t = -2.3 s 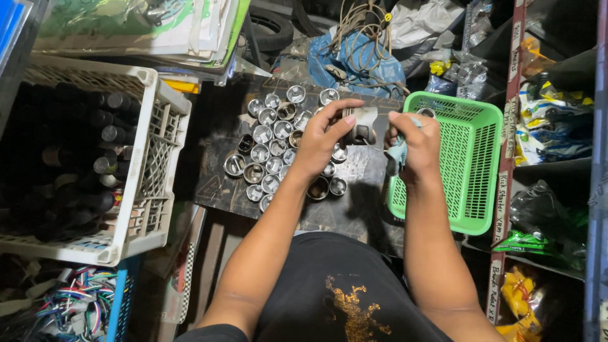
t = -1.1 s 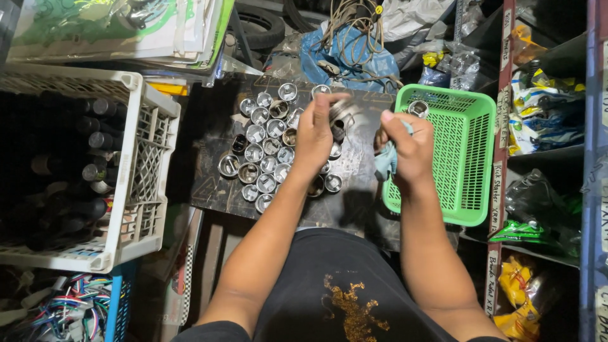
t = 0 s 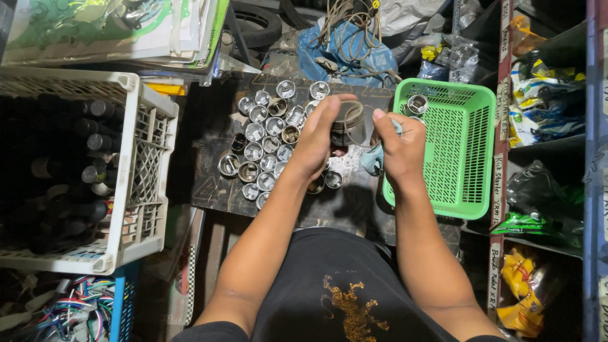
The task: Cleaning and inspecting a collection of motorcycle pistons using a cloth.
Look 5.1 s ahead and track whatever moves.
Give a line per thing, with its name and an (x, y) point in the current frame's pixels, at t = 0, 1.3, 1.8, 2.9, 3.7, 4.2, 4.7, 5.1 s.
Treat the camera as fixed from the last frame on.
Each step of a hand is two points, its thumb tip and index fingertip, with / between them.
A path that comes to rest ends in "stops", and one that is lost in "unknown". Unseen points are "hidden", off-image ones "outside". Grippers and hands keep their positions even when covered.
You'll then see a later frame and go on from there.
light blue cloth: (374, 158) (344, 155) (324, 129) (319, 149) (387, 199) (362, 193) (372, 194) (344, 164)
silver piston: (350, 123) (412, 127) stops
dark-stained piston: hidden (311, 147) (316, 134) (310, 152) (331, 196) (349, 200) (340, 189) (320, 161)
left hand: (334, 96)/(352, 93) (291, 122)/(300, 127) (301, 110)/(313, 113) (295, 129)/(313, 129) (320, 177)/(324, 181) (354, 196)/(348, 193) (334, 178)/(332, 176) (321, 149)/(321, 146)
right hand: (375, 113)/(376, 144) (343, 129)/(343, 133) (310, 128)/(313, 116) (312, 152)/(314, 143) (403, 185)/(391, 181) (372, 192)/(361, 195) (370, 177)/(365, 180) (332, 170)/(342, 156)

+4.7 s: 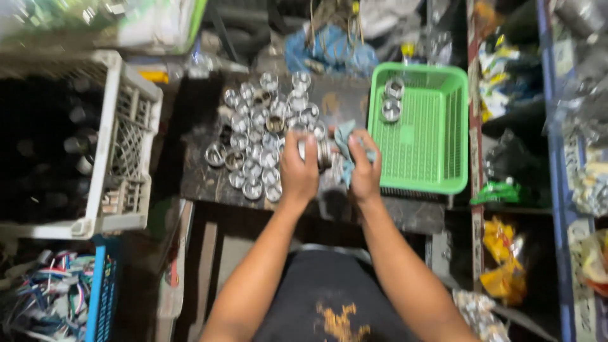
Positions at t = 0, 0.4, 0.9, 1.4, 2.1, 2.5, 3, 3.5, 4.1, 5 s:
light blue cloth: (346, 148) (320, 127) (312, 116) (339, 128) (338, 121) (364, 110) (366, 109) (371, 105) (378, 116) (346, 112)
dark-stained piston: (318, 152) (297, 124) (286, 112) (303, 104) (329, 124) (344, 119) (346, 116) (355, 102) (344, 104) (340, 103)
left hand: (311, 139)/(311, 141) (297, 110)/(299, 113) (296, 105)/(291, 104) (321, 111)/(305, 87) (323, 95)/(341, 112) (356, 126)/(349, 109) (352, 118)/(342, 105) (347, 100)/(348, 85) (344, 100)/(327, 79) (336, 90)/(344, 98)
right hand: (342, 132)/(339, 136) (309, 134)/(318, 120) (301, 120)/(306, 112) (336, 116)/(338, 109) (329, 118)/(334, 100) (362, 99)/(356, 113) (369, 90)/(369, 88) (384, 85)/(389, 83) (381, 104)/(397, 99) (347, 86)/(347, 81)

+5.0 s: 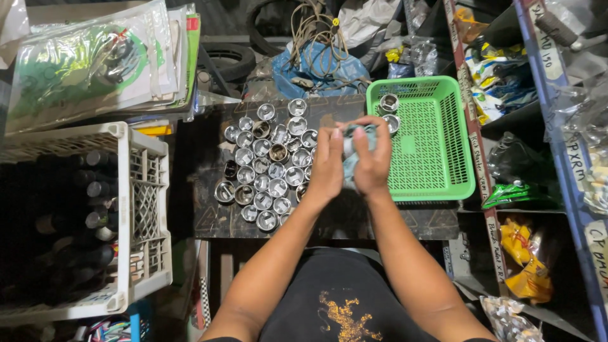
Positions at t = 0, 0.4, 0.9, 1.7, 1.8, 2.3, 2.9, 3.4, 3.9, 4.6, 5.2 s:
light blue cloth: (355, 152) (365, 158) (361, 158) (359, 166) (360, 166) (395, 163) (456, 149) (442, 158) (470, 148) (433, 147) (419, 142)
dark-stained piston: (348, 143) (347, 142) (348, 139) (347, 140) (350, 141) (385, 150) (433, 154) (435, 154) (446, 179) (436, 173) (421, 156)
left hand: (342, 130)/(350, 135) (340, 129)/(341, 126) (333, 136)/(346, 124) (325, 132)/(344, 123) (333, 134)/(348, 124) (376, 145)/(384, 130) (435, 172)/(418, 132) (431, 173)/(425, 134) (427, 194)/(446, 161) (425, 184)/(438, 156) (431, 170)/(395, 121)
right hand: (354, 128)/(352, 122) (371, 134)/(360, 124) (353, 136)/(359, 124) (350, 145)/(355, 125) (354, 146)/(358, 124) (391, 140)/(409, 138) (482, 139)/(483, 127) (456, 141)/(445, 128) (489, 132)/(503, 127) (451, 141)/(433, 140) (426, 137)/(414, 131)

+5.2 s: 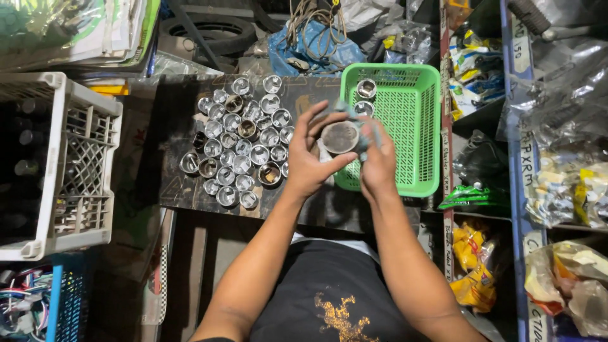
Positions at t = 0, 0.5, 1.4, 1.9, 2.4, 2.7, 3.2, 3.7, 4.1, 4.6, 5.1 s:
light blue cloth: (361, 128) (328, 132) (260, 123) (261, 132) (340, 141) (358, 155) (355, 158) (314, 142) (296, 168) (306, 165) (277, 138)
dark-stained piston: (339, 139) (308, 132) (261, 128) (259, 120) (329, 119) (361, 130) (357, 137) (366, 136) stops
shiny silver piston: (287, 135) (287, 135) (287, 135) (287, 135) (287, 135) (287, 135) (287, 135) (287, 135) (294, 132) (314, 138) (262, 100)
left hand: (359, 156)/(326, 101) (308, 133)/(304, 109) (268, 124)/(272, 111) (246, 108)/(252, 101) (319, 121)/(318, 111) (357, 134)/(352, 119) (347, 144)/(342, 135) (281, 144)/(271, 137) (283, 156)/(283, 149) (276, 150)/(279, 146) (248, 91)/(272, 84)
right hand: (366, 124)/(359, 117) (337, 122)/(324, 117) (252, 120)/(265, 115) (243, 126)/(251, 134) (329, 131)/(341, 136) (364, 135)/(366, 150) (359, 138)/(363, 156) (316, 129)/(315, 120) (295, 155)/(296, 139) (311, 148)/(317, 143) (278, 98)/(277, 95)

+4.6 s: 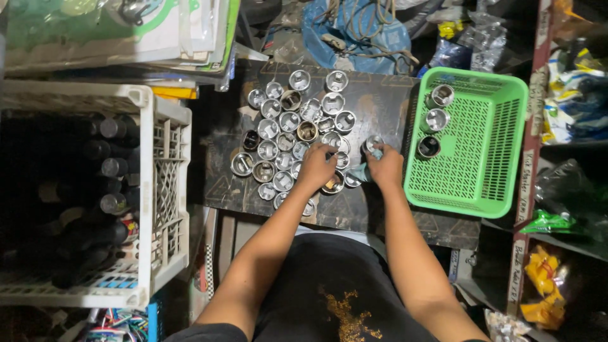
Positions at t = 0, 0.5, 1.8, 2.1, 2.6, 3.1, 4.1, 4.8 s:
light blue cloth: (360, 172) (384, 172) (406, 146) (400, 152) (378, 157) (369, 153) (318, 145) (343, 131)
shiny silver piston: (373, 145) (362, 122) (384, 134) (371, 147) (344, 146) (317, 156) (296, 142) (293, 131)
left hand: (337, 159)/(337, 152) (347, 110)/(369, 101) (383, 156)/(380, 114) (380, 171)/(372, 117) (358, 167)/(353, 117) (341, 178)/(334, 130) (306, 129)/(317, 144) (314, 138)/(314, 120)
right hand: (368, 155)/(373, 150) (395, 129)/(385, 120) (406, 139)/(408, 111) (402, 145)/(402, 135) (379, 145)/(376, 137) (362, 148)/(363, 134) (291, 161)/(311, 117) (337, 132)/(342, 118)

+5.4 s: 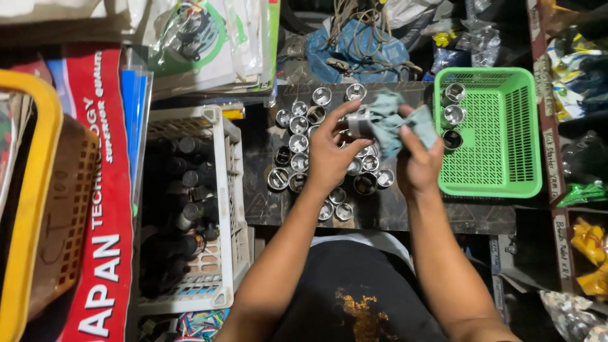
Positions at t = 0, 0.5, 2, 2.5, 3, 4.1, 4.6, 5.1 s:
light blue cloth: (397, 122) (394, 131) (393, 127) (390, 118) (386, 113) (344, 144) (361, 142) (367, 133)
shiny silver piston: (360, 125) (359, 132) (368, 138) (343, 138) (342, 116) (334, 132) (343, 125) (337, 136)
left hand: (375, 143)/(358, 102) (362, 153)/(356, 112) (378, 158)/(369, 115) (323, 115)/(359, 112) (326, 108)/(325, 107) (323, 121)/(346, 121) (337, 124)/(346, 116) (362, 138)/(344, 113)
right hand: (400, 127)/(402, 110) (357, 151)/(380, 99) (414, 114)/(394, 106) (432, 109)/(399, 92) (395, 122)/(397, 103) (320, 151)/(336, 113) (342, 138)/(352, 120) (364, 130)/(345, 116)

